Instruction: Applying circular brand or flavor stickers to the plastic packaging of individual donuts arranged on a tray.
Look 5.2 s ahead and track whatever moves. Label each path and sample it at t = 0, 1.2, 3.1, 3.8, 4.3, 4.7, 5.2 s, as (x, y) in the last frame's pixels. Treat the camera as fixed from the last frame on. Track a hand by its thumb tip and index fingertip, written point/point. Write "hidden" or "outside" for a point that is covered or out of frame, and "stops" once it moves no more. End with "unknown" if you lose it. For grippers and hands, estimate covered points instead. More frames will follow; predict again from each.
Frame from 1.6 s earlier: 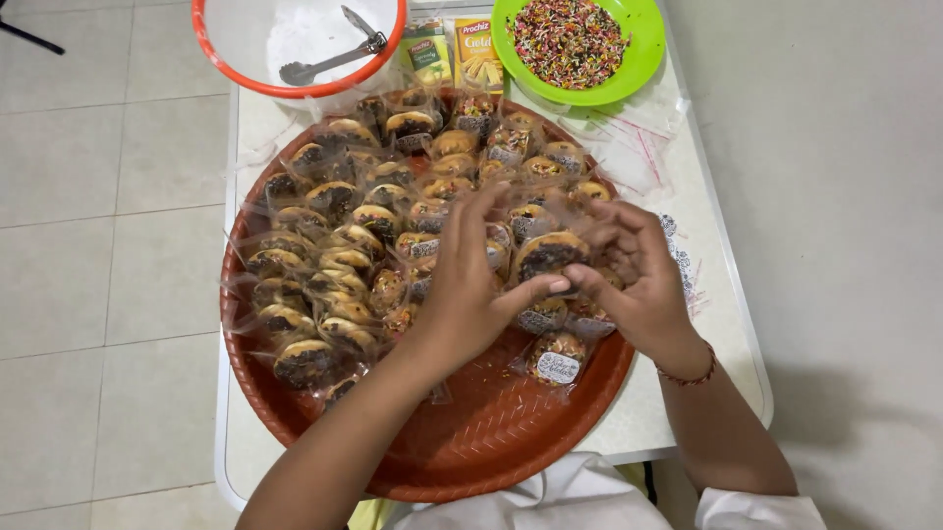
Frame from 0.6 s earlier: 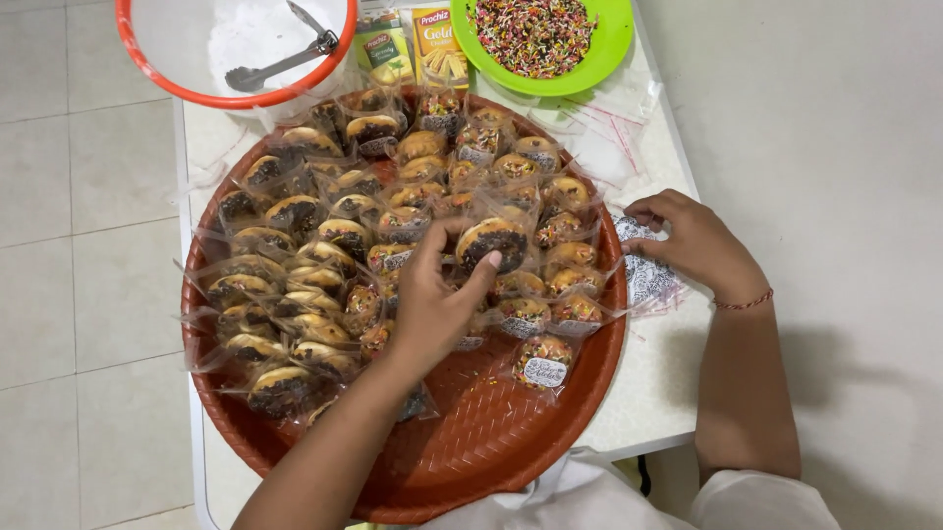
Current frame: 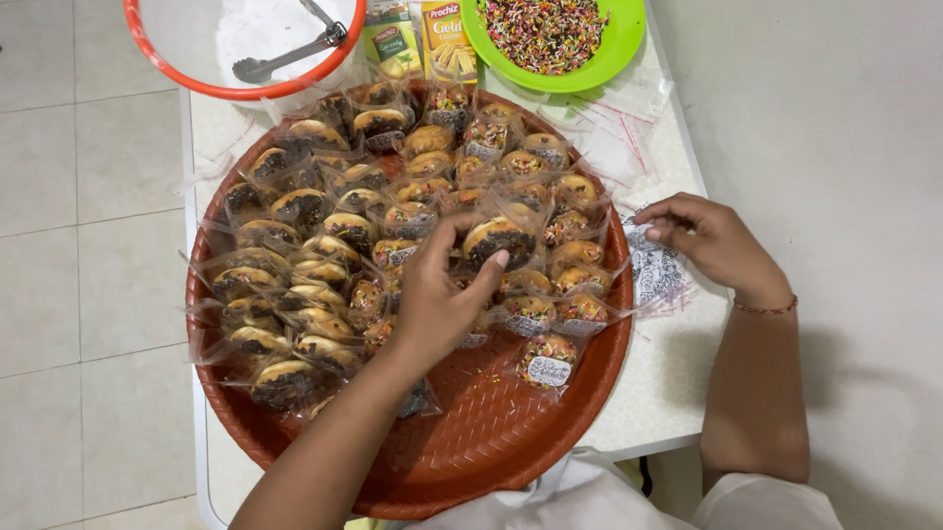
bagged chocolate donut: (498, 243) (516, 296) (483, 222) (469, 210) (475, 213) (456, 120) (376, 111)
white printed label sticker: (642, 231) (556, 276) (479, 219) (477, 212) (481, 215) (453, 114) (375, 115)
left hand: (501, 257)/(488, 223) (519, 300)/(526, 263) (478, 235)/(469, 198) (483, 230)/(464, 190) (495, 228)/(478, 198) (505, 239)/(455, 173) (507, 250)/(486, 201)
right hand: (652, 230)/(636, 223) (594, 278)/(592, 265) unknown

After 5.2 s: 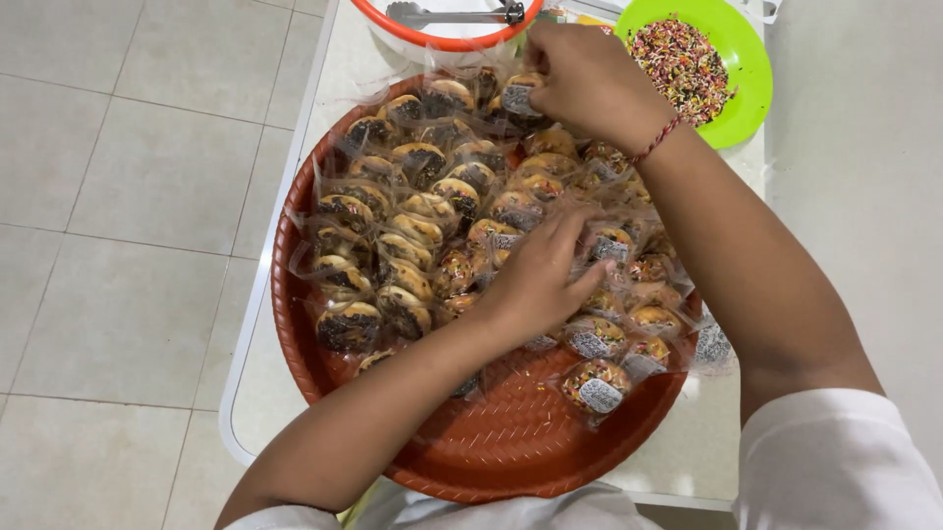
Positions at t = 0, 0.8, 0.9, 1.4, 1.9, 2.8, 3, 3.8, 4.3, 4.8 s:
bagged chocolate donut: (522, 97) (500, 130) stops
white printed label sticker: (522, 100) (499, 134) stops
bagged chocolate donut: (479, 155) (479, 155) (479, 155) (479, 155) (479, 155) (479, 155) (479, 155) (605, 250) (627, 285) (606, 277)
white printed label sticker: hidden hidden hidden hidden hidden (700, 298) (712, 300) (782, 281) (725, 280) (663, 278)
left hand: (610, 268)/(602, 216) (605, 270)/(601, 219) (604, 272)/(599, 220) (606, 279)/(609, 228) (605, 279)/(620, 240) (462, 120)/(459, 112) (452, 119)/(458, 133) (570, 227)/(578, 203) (621, 295)/(631, 245) (604, 267)/(590, 267)
right hand: (546, 93)/(537, 75) (523, 119)/(534, 133) (521, 125)/(527, 118) (561, 127)/(579, 124) (717, 276)/(713, 263) (715, 304)/(720, 306) (725, 299)/(723, 298) (809, 271)/(797, 269) (613, 307)/(626, 281) (683, 303)/(678, 267)

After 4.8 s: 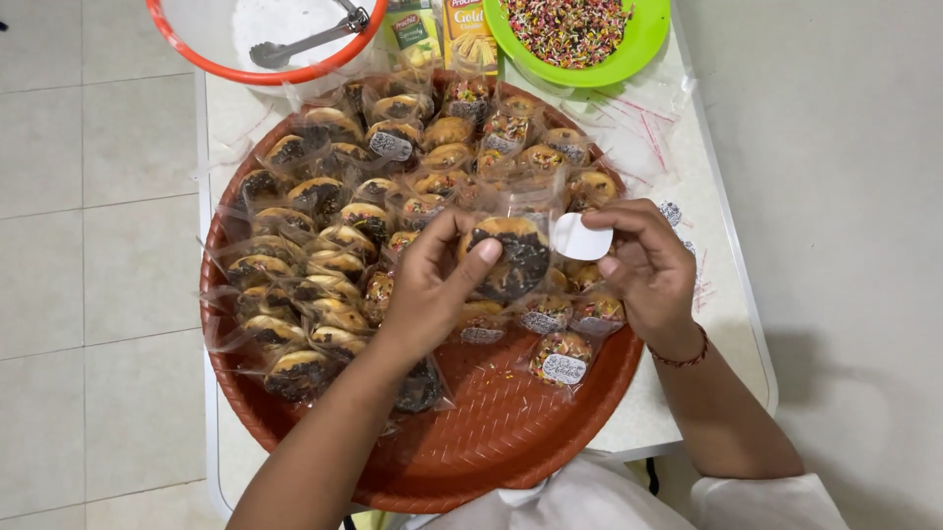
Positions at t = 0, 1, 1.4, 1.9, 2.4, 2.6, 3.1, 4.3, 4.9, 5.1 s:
bagged chocolate donut: (507, 258) (522, 287) (522, 293) (520, 294) (515, 264) (515, 264) (520, 270) (503, 101) (387, 145) (389, 151)
white printed label sticker: (581, 236) (587, 250) (569, 281) (557, 292) (545, 257) (544, 257) (538, 270) (505, 115) (391, 159) (393, 164)
left hand: (495, 251)/(491, 252) (527, 270)/(522, 259) (537, 279)/(530, 266) (536, 278)/(528, 266) (516, 263)/(508, 247) (511, 262)/(506, 247) (484, 271)/(504, 241) (425, 213)/(382, 155) (409, 211)/(383, 196) (397, 206)/(380, 189)
right hand: (606, 256)/(593, 219) (602, 245)/(613, 227) (592, 272)/(579, 262) (593, 277)/(581, 264) (657, 247)/(584, 243) (652, 252)/(584, 250) (644, 260)/(586, 264) (534, 132)/(536, 76) (419, 148)/(404, 135) (418, 161)/(417, 143)

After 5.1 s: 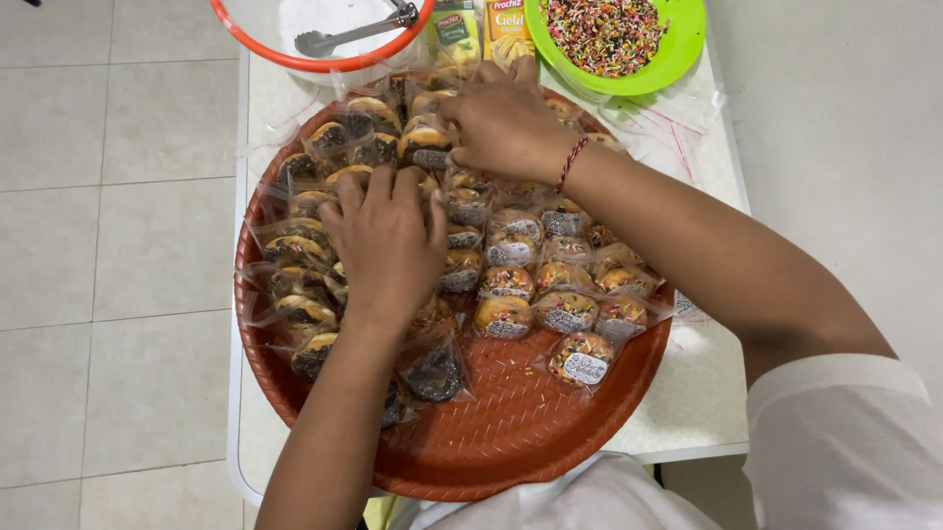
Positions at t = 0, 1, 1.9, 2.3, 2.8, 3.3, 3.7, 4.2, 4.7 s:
bagged chocolate donut: (427, 144) hidden (421, 164) stops
bagged chocolate donut: hidden (442, 143) (554, 241) (548, 237) (547, 243) (540, 239) (542, 235) (534, 222) (541, 227)
white printed label sticker: hidden hidden (680, 251) (685, 244) (703, 184) (619, 215) (589, 210) (558, 221) (562, 227)
left hand: (436, 197)/(419, 180) (439, 181)/(369, 129) (532, 251)/(535, 230) (526, 250)/(529, 225) (526, 253)/(526, 225) (518, 247)/(513, 219) (523, 249)/(519, 223) (517, 237)/(514, 218) (516, 240)/(514, 222)
right hand: (454, 157)/(454, 139) (480, 124)/(477, 119) (677, 271)/(664, 242) (688, 262)/(678, 244) (703, 189)/(702, 175) (642, 223)/(633, 193) (605, 219)/(618, 192) (632, 178)/(596, 196) (641, 177)/(599, 213)

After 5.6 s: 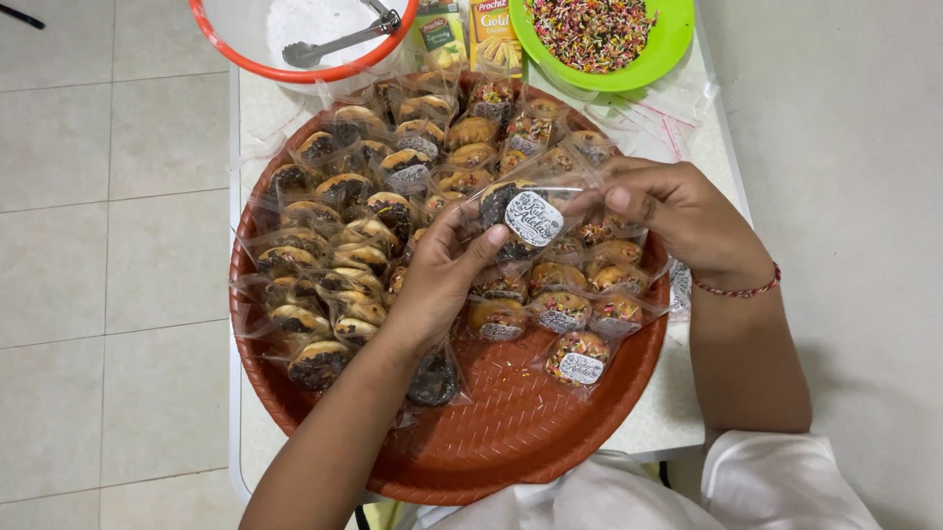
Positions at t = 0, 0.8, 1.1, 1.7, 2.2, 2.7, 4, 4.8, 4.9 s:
bagged chocolate donut: (514, 219) (516, 221) (515, 220) (519, 222) (527, 229) (532, 228) (526, 224) (548, 123) (495, 102)
white printed label sticker: (533, 218) (534, 223) (530, 218) (533, 227) (543, 235) (547, 237) (531, 234) (541, 138) (489, 118)
left hand: (499, 234)/(496, 214) (497, 236)/(495, 217) (499, 235)/(497, 214) (505, 238)/(497, 220) (514, 247)/(504, 230) (505, 239)/(500, 229) (508, 243)/(505, 231) (392, 215)/(414, 142) (381, 237)/(407, 152)
right hand: (608, 190)/(573, 200) (601, 196)/(567, 212) (603, 198)/(567, 201) (603, 203)/(570, 211) (585, 209)/(543, 195) (591, 219)/(551, 208) (576, 276)/(537, 220) (559, 140)/(569, 62) (511, 117)/(510, 60)

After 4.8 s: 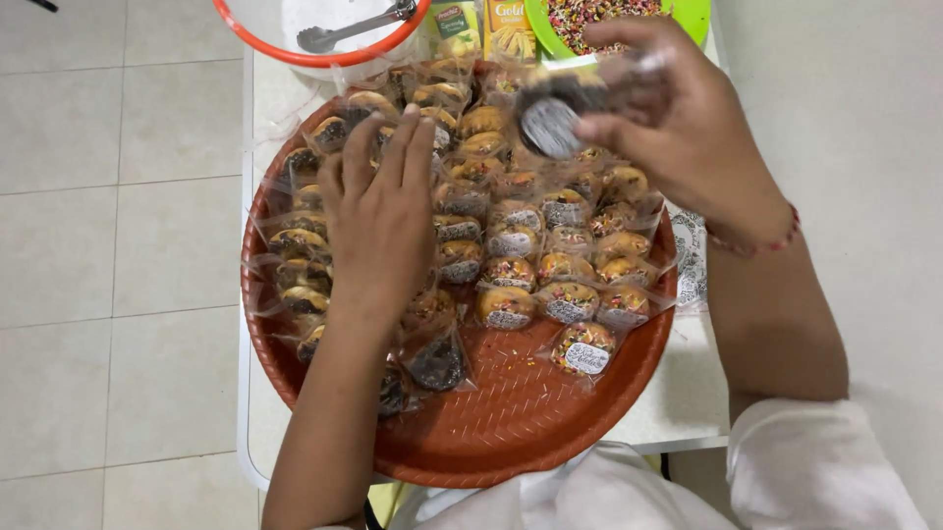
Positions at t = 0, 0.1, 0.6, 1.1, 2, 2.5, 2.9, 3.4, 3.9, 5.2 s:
bagged chocolate donut: (560, 112) (507, 89) (403, 149) (408, 161) (420, 185) stops
white printed label sticker: (553, 127) (502, 106) (409, 158) (414, 171) (426, 197) stops
bagged chocolate donut with sprinkles: (404, 205) (404, 206) (406, 211) (399, 190) (521, 217) (517, 228) (516, 230) (525, 242) (531, 254) (526, 239)
white printed label sticker: hidden hidden hidden hidden hidden (691, 239) (686, 233) (726, 193) (639, 186) (548, 221)
left hand: (402, 201)/(426, 128) (390, 223)/(417, 139) (379, 246)/(413, 224) (401, 216)/(399, 211) (512, 229)/(500, 201) (508, 238)/(498, 200) (510, 238)/(499, 202) (523, 251)/(515, 214) (529, 265)/(524, 221) (524, 255)/(509, 203)
right hand: (571, 128)/(584, 50) (524, 104)/(524, 47) (422, 137)/(399, 129) (421, 174)/(407, 162) (635, 170)/(635, 110) (680, 256)/(679, 220) (686, 246)/(688, 237) (741, 189)/(753, 179) (665, 185)/(661, 127) (625, 204)/(575, 200)

